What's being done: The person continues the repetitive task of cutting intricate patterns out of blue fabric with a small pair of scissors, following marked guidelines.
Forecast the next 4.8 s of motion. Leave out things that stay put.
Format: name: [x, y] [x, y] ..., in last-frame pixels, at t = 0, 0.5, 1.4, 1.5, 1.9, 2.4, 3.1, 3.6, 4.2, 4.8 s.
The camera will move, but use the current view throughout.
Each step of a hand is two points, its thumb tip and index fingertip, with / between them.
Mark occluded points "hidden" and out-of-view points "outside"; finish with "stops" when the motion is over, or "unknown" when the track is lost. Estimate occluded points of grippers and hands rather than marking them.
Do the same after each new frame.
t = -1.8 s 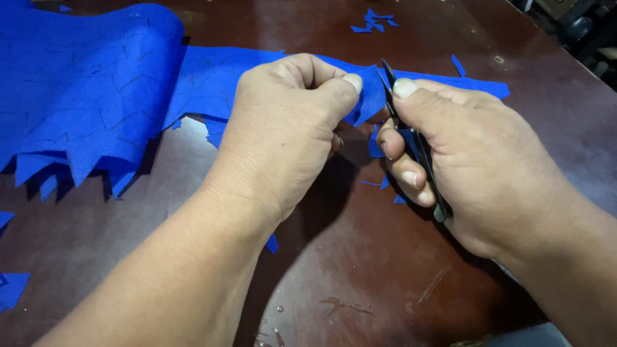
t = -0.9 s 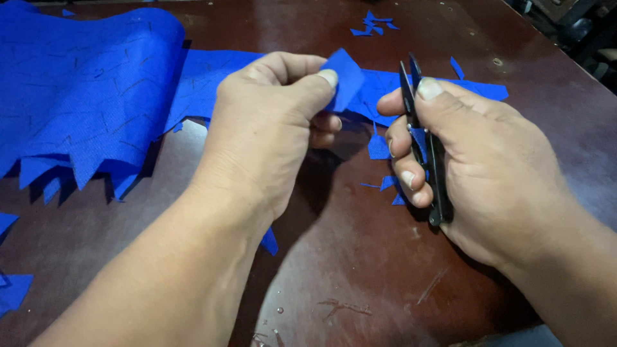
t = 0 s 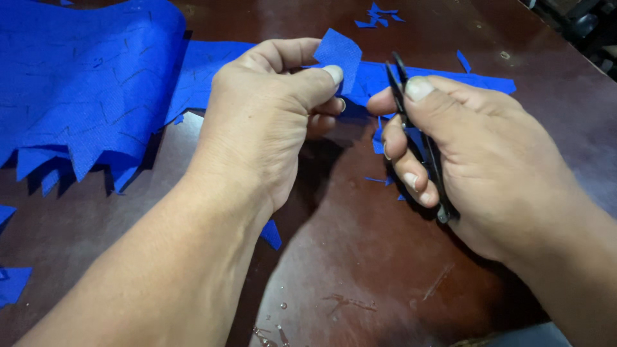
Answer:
small black scissors: [420, 138] [428, 138] [431, 137] [431, 136] [428, 137] [428, 137] [427, 146] [445, 149] [606, 179] [576, 186]
small blue fabric cutout: [339, 58] [317, 45] [318, 46] [318, 46] [318, 45] [316, 46] [293, 25] [260, 132] [242, 127] hidden
left hand: [341, 71]/[330, 50] [308, 72]/[298, 43] [249, 1]/[300, 44] outside/[298, 45] [263, 6]/[295, 45] [264, 7]/[289, 46] [285, 18]/[291, 35] [251, 140]/[255, 120] [233, 134]/[238, 102] [464, 223]/[438, 181]
right hand: [409, 82]/[376, 107] [428, 79]/[386, 102] [432, 78]/[387, 97] [430, 79]/[388, 96] [428, 81]/[387, 97] [428, 82]/[387, 98] [419, 90]/[389, 105] [439, 109]/[410, 125] [589, 186]/[553, 170] [602, 141]/[535, 146]

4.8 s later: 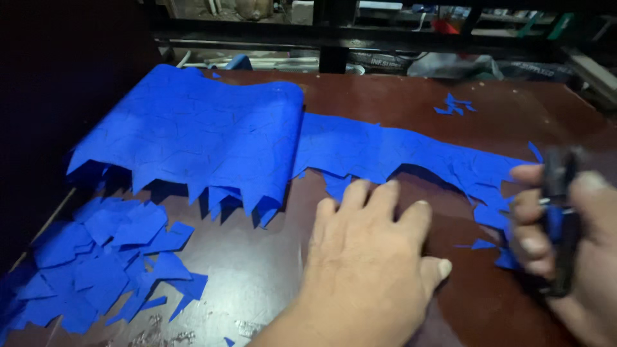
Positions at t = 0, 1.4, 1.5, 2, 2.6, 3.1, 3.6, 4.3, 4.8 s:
small black scissors: [560, 220] [509, 85] [520, 83] [555, 59] [502, 92] [469, 182] [432, 174] [424, 170] [424, 172]
long marked blue fabric sheet: [316, 143] [196, 138] [203, 139] [200, 135] stops
left hand: [446, 267]/[418, 224] [422, 117]/[428, 136] [459, 125]/[468, 148] [384, 89]/[368, 91] [376, 127]/[367, 126] [361, 100]/[356, 120] [367, 96]/[351, 124] [370, 98]/[355, 125] [372, 99]/[358, 126]
right hand: [579, 176]/[517, 178] [465, 91]/[473, 82] [474, 91]/[484, 79] [521, 48]/[506, 50] [455, 91]/[470, 84] [454, 142]/[420, 144] [415, 121]/[391, 149] [407, 123]/[393, 146] [406, 126]/[396, 149]

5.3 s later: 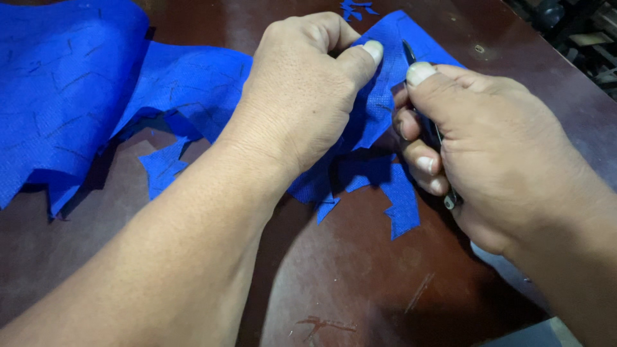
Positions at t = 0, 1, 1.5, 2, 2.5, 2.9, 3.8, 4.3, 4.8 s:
long marked blue fabric sheet: [164, 82] [163, 87] [162, 87] [159, 79] [162, 65] stops
left hand: [376, 44]/[357, 78] [385, 23]/[364, 66] [387, 32]/[356, 70] [379, 35]/[361, 77] [381, 35]/[366, 73] [380, 36]/[364, 74] [380, 38]/[361, 74] stops
right hand: [413, 70]/[399, 102] [416, 56]/[411, 107] [411, 56]/[410, 103] [406, 59]/[407, 114] [407, 64]/[406, 115] [410, 65]/[409, 121] stops

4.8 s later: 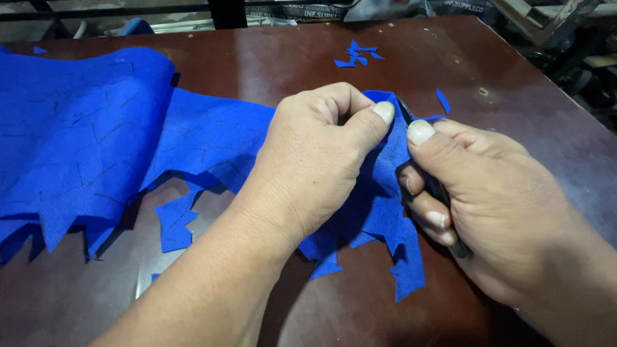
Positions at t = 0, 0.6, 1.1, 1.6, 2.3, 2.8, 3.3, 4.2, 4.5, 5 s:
small black scissors: [433, 183] [437, 178] [442, 170] [441, 172] [448, 163] [440, 170] [443, 158] [445, 161] [444, 161] [458, 116]
left hand: [387, 106]/[366, 142] [391, 108]/[392, 68] [397, 111]/[403, 109] [402, 113]/[404, 104] [399, 113]/[382, 75] [397, 102]/[388, 99] [408, 102]/[398, 109] [407, 108]/[405, 101] [404, 107]/[398, 104] [398, 94]/[393, 109]
right hand: [410, 123]/[415, 179] [413, 123]/[418, 177] [418, 118]/[411, 150] [419, 123]/[417, 161] [426, 113]/[424, 153] [417, 120]/[422, 162] [420, 102]/[418, 154] [421, 116]/[418, 153] [420, 112]/[425, 153] [428, 134]/[446, 115]

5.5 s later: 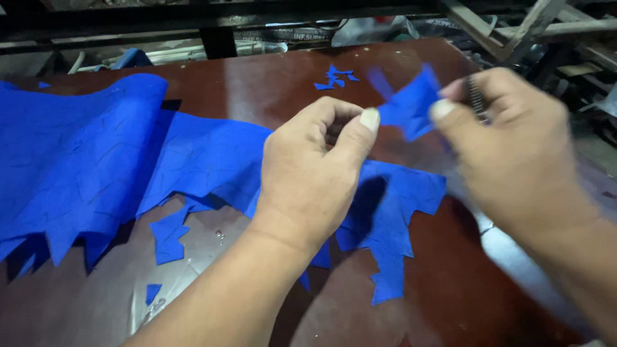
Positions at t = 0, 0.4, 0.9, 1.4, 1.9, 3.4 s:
small black scissors: [475, 104] [426, 101] [364, 151] [340, 168] [349, 171] [334, 177]
long marked blue fabric sheet: [187, 154] [187, 154] [159, 159] [158, 150] stops
larger angular blue fabric piece: [412, 104] [323, 118] [283, 115] [268, 111] [269, 109] [280, 116]
left hand: [372, 117]/[373, 134] [306, 115]/[316, 116] [279, 116]/[272, 119] [272, 118]/[256, 122] [271, 122]/[258, 124] [277, 129]/[274, 127]
right hand: [444, 108]/[447, 102] [384, 102]/[392, 104] [345, 103]/[335, 123] [321, 131]/[303, 157] [337, 136]/[311, 152] [317, 140]/[303, 167]

